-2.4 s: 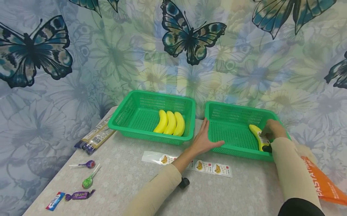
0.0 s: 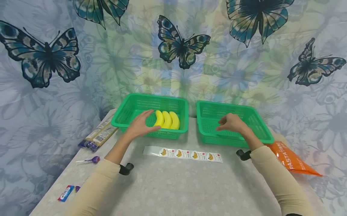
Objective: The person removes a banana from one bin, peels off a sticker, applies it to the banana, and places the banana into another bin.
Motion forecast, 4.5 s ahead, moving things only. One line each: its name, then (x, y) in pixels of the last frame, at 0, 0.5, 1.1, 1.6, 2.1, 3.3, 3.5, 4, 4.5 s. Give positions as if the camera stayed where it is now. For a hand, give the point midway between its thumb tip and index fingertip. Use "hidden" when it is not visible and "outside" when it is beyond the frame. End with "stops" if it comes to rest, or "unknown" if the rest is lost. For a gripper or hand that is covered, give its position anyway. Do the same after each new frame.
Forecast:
left hand: (153, 118) (125, 115) (120, 115) unknown
right hand: (212, 126) (204, 128) (200, 130) (191, 128) (174, 119) (158, 114) (157, 116) (154, 118) (153, 118)

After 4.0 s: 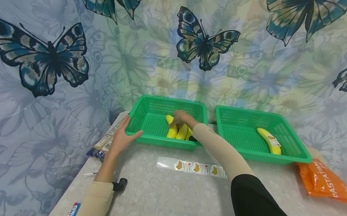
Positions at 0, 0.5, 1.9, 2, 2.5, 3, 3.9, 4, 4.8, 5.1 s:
yellow banana: (172, 127) (172, 127) (173, 122) (173, 120) (185, 116) (201, 123) (222, 172) (223, 175) (227, 206) (228, 208)
right hand: (168, 124) (166, 123) (168, 118) (169, 116) (180, 111) (195, 120) (214, 162) (214, 165) (219, 195) (220, 198)

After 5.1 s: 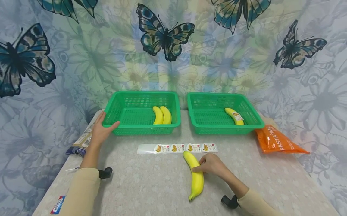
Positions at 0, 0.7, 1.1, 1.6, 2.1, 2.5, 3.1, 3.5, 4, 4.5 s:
right hand: (191, 170) (191, 169) (192, 169) (191, 169) (191, 168) (190, 168) (189, 168) (189, 168) (189, 169) (184, 157)

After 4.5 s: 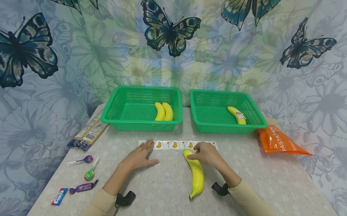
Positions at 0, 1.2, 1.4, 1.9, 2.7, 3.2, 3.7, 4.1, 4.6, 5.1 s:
white sticker with banana picture: (162, 145) (162, 145) (159, 145) (160, 146) (164, 144) (168, 141) (177, 142) (185, 144) (190, 147) (196, 152)
right hand: (185, 155) (153, 144) (153, 145) (154, 143) (157, 141) (163, 137) (172, 137) (180, 139) (186, 141) (192, 146)

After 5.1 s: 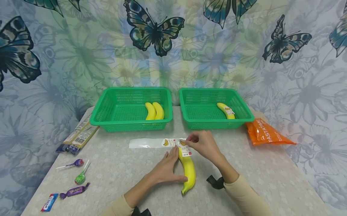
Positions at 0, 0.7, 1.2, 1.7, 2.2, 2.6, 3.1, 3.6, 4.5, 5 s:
white sticker with banana picture: (185, 148) (186, 160) (188, 164) stops
right hand: (181, 142) (182, 155) (183, 158) (184, 159) (184, 159) (185, 158) (185, 157) (187, 161) stops

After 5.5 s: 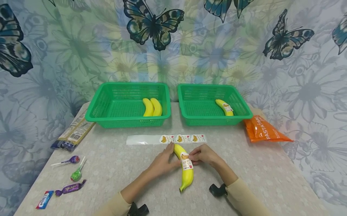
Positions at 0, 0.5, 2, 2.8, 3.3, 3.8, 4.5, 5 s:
yellow banana: (187, 167) (187, 167) (190, 167) (189, 167) (191, 166) (202, 156) (211, 127) (215, 104)
white sticker with banana picture: (187, 161) (186, 161) (189, 161) (188, 161) (190, 160) (200, 150) (210, 123) (214, 100)
left hand: (174, 152) (176, 158) (181, 131) (186, 107) stops
right hand: (184, 158) (186, 164) (185, 160) (184, 161) (186, 159) (196, 148) (207, 120) (210, 99)

